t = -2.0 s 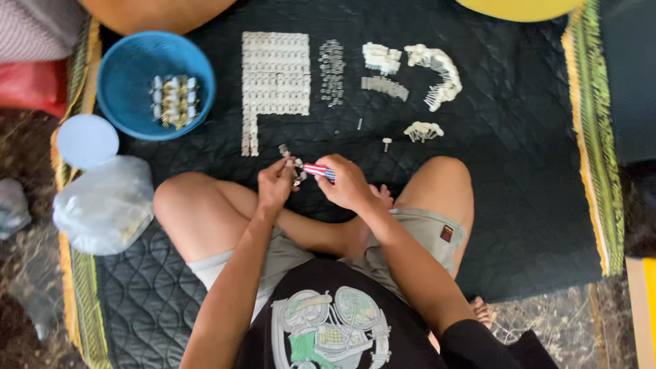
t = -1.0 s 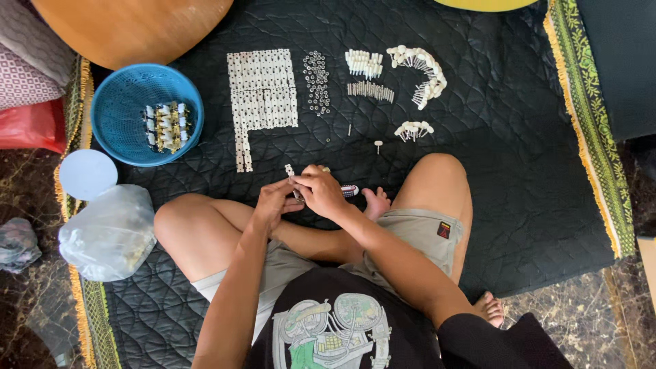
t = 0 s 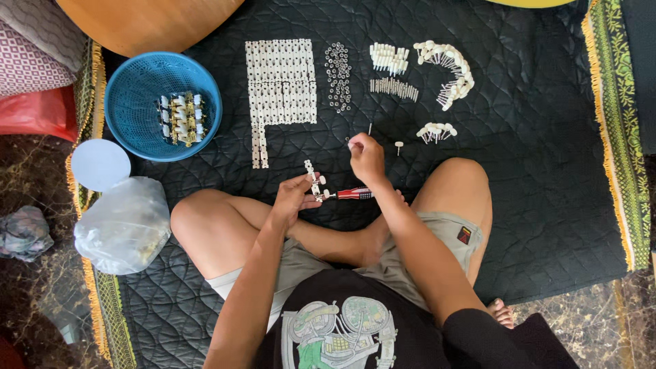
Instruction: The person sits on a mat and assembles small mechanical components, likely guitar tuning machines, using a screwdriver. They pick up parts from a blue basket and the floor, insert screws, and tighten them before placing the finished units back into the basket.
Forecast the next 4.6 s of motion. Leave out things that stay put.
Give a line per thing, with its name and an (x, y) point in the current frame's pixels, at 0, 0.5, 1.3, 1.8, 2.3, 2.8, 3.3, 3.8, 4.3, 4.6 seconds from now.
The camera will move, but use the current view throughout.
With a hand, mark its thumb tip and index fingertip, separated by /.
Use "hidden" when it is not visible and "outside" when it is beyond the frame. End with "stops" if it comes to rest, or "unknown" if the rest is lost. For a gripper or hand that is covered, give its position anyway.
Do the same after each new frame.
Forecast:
tuning key with cream knob: (321, 179) (319, 179) (320, 187) (315, 181) (317, 176) (312, 174) (316, 183) (348, 155) (394, 147) (390, 145)
right hand: (351, 145)/(349, 143) (344, 143)/(346, 142) (325, 166)/(323, 161) (380, 128)/(378, 124) (375, 132)/(376, 123) (373, 134)/(377, 124) (320, 178)/(314, 170) (350, 153)/(344, 147) (396, 142)/(392, 138) (392, 143)/(391, 135)

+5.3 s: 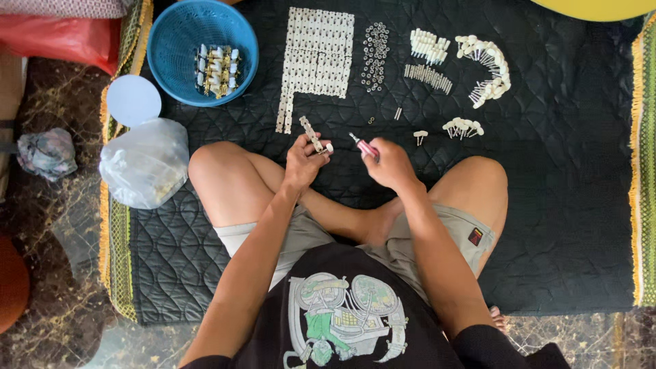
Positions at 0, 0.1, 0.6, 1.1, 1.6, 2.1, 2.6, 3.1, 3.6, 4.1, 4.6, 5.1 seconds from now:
stars-and-stripes screwdriver: (365, 148) (363, 147) (341, 160) stops
right hand: (366, 158)/(369, 151) (363, 151)/(364, 144) (339, 166)/(341, 156) (340, 167)/(342, 155) (337, 164)/(338, 163) (335, 171)/(333, 160) (339, 166)/(344, 147) (347, 161)/(351, 160) (341, 169)/(344, 154) (337, 166)/(344, 150) (344, 159)/(348, 152) (340, 168)/(340, 153)

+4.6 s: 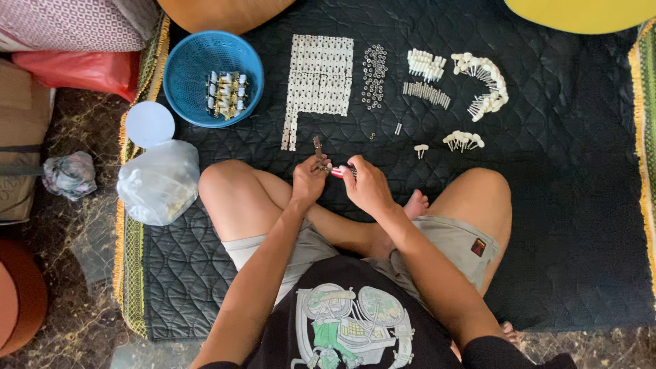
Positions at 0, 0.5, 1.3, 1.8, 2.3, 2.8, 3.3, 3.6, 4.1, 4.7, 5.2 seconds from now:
stars-and-stripes screwdriver: (341, 171) (342, 172) (340, 173) (340, 173) (337, 171) (340, 171) (342, 170) (341, 168) (357, 159) hidden hidden
right hand: (345, 171)/(349, 165) (341, 180)/(341, 165) (338, 180)/(342, 161) (343, 175)/(347, 166) (339, 176)/(340, 163) (340, 177)/(341, 165) (347, 175)/(344, 166) (349, 176)/(343, 168) (363, 170)/(364, 159) (335, 169)/(330, 163) (334, 170)/(332, 166)

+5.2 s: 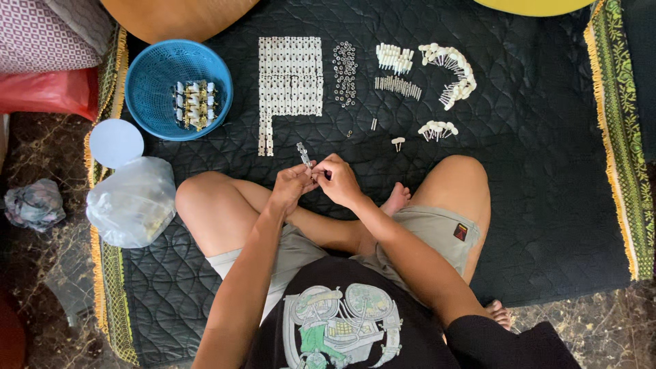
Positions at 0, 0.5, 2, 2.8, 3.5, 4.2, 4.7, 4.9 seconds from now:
tuning key with cream knob: hidden (321, 171) (318, 171) (318, 169) (318, 169) (354, 141) (383, 144) (384, 145)
right hand: (315, 174)/(312, 171) (361, 137)/(358, 135) (338, 145)/(340, 142) (381, 125)/(385, 118) (324, 166)/(321, 161) (357, 141)/(353, 142) (384, 145)/(383, 141) (363, 142)/(365, 138)

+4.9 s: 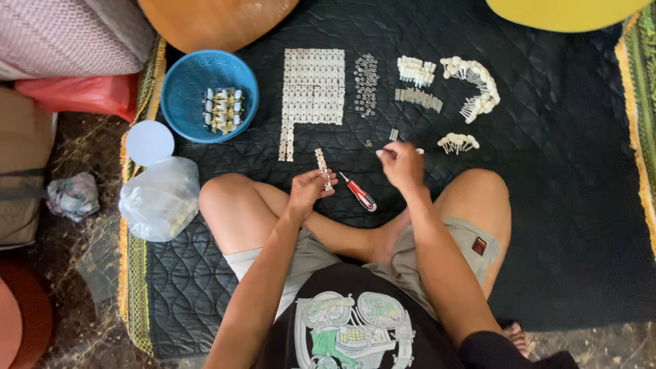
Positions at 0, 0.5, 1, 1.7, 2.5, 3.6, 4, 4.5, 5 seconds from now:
silver tuner base plate: (324, 169) (315, 163) (300, 145) (295, 143) (294, 139) (290, 145) stops
gold tuning machine with white rollers: (235, 110) (235, 110) (235, 110) (235, 110) (235, 110) (235, 110) (235, 110) (230, 111) (212, 104)
left hand: (327, 173)/(330, 170) (315, 174)/(323, 171) (285, 165)/(279, 146) (288, 163)/(289, 151) (295, 161)/(288, 156) (274, 170)/(272, 162) (264, 163)/(262, 169) stops
right hand: (381, 153)/(383, 149) (315, 185)/(316, 175) (301, 160)/(302, 154) (295, 157)/(298, 146) (297, 158)/(297, 144) (287, 134)/(285, 128) (225, 107)/(225, 105) (203, 123)/(201, 121) (201, 113)/(196, 108)

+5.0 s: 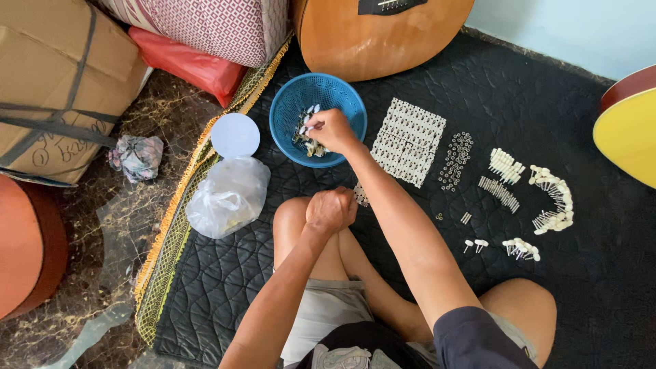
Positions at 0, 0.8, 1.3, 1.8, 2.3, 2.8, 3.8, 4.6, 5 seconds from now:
stars-and-stripes screwdriver: (421, 261) (421, 261) (421, 261) hidden hidden hidden (429, 241) (428, 256) (420, 256)
gold tuning machine with white rollers: (314, 123) (337, 132) (393, 239) (378, 232) (386, 239) (388, 244) (389, 234) stops
left hand: (353, 200)/(345, 203) (352, 199)/(342, 202) (398, 240)/(395, 220) (388, 237)/(394, 217) (404, 252)/(397, 223) (404, 249)/(403, 224) (405, 233)/(409, 221) (402, 235)/(409, 223) (399, 236)/(410, 224)
right hand: (308, 132)/(304, 125) (348, 151)/(342, 141) (405, 266)/(407, 259) (417, 257)/(415, 250) (414, 246)/(415, 234) (412, 243)/(408, 236) (432, 254)/(431, 249) (423, 258)/(427, 249) (430, 255)/(419, 260)

